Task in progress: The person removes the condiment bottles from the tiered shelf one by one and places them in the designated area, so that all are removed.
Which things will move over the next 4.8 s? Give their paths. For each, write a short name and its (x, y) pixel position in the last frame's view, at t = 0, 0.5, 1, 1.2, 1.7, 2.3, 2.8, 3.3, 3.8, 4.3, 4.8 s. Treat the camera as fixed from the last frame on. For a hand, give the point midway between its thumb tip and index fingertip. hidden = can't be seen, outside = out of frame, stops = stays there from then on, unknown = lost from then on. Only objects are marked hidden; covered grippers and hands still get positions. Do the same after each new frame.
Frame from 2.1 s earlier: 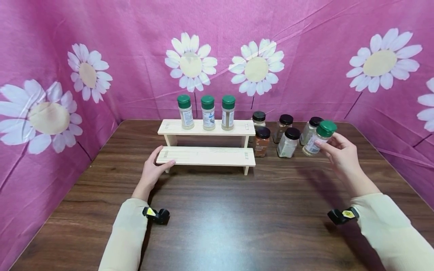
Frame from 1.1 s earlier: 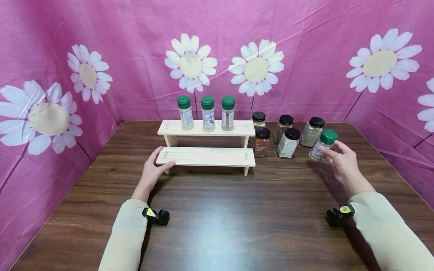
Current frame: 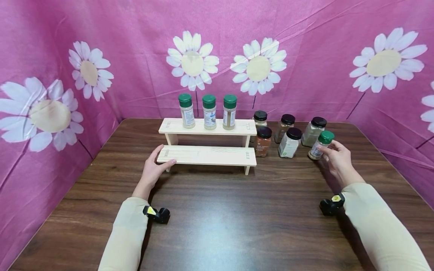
right hand: (327, 143) (326, 144) (327, 143) (328, 143) (334, 138) (339, 131) (336, 120) (322, 112) (296, 106) (272, 107) (256, 112)

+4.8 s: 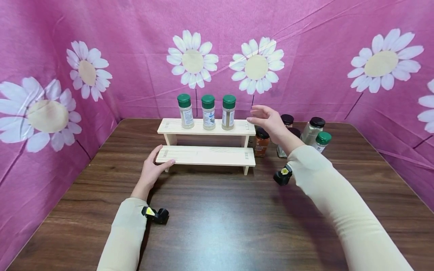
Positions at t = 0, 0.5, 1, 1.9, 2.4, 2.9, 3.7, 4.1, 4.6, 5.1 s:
green-capped spice bottle with brown-striped label: (229, 112) (229, 112) (229, 112) (229, 113) (229, 112) (235, 116) (248, 129) (253, 137) (261, 145) (270, 149)
right hand: (255, 112) (243, 113) (234, 111) (231, 110) (232, 110) (238, 114) (251, 127) (256, 136) (265, 144) (275, 148)

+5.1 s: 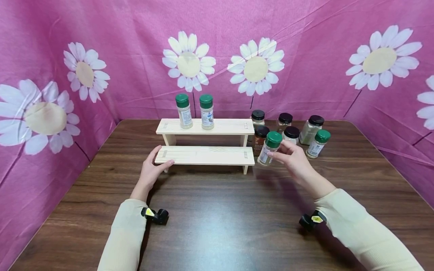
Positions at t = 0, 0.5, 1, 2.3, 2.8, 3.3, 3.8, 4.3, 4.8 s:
green-capped spice bottle with brown-striped label: (269, 148) (270, 152) (266, 155) (263, 158) stops
right hand: (274, 148) (274, 151) (270, 155) (266, 158) (267, 158) (269, 151) (268, 136) (261, 122) (251, 111)

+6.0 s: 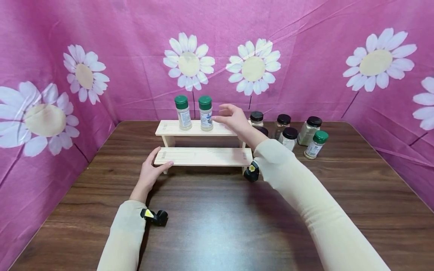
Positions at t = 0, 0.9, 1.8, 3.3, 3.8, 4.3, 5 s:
green-capped spice bottle with blue and white label: (206, 114) (206, 114) (209, 113) (231, 116) (247, 122) (267, 134) (290, 143)
right hand: (219, 111) (209, 110) (211, 109) (234, 113) (250, 120) (272, 130) (296, 141)

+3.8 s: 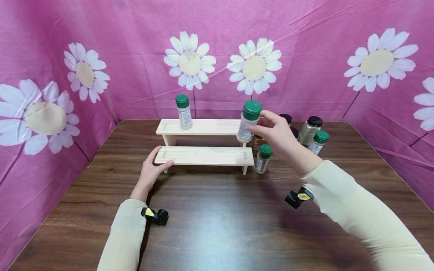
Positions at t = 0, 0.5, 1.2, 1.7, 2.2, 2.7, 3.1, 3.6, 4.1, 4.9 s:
green-capped spice bottle with blue and white label: (248, 122) (268, 133) (291, 143) (296, 148) (297, 153) (296, 157) (295, 158) stops
right hand: (252, 119) (273, 130) (297, 141) (305, 149) (305, 154) (302, 157) stops

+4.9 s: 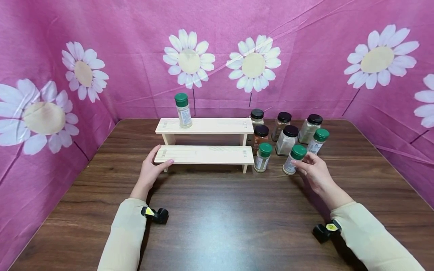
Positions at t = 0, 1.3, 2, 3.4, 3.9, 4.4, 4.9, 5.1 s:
right hand: (301, 157) (301, 128) (281, 109) (226, 100) (209, 105) (198, 108) (192, 108) (188, 107)

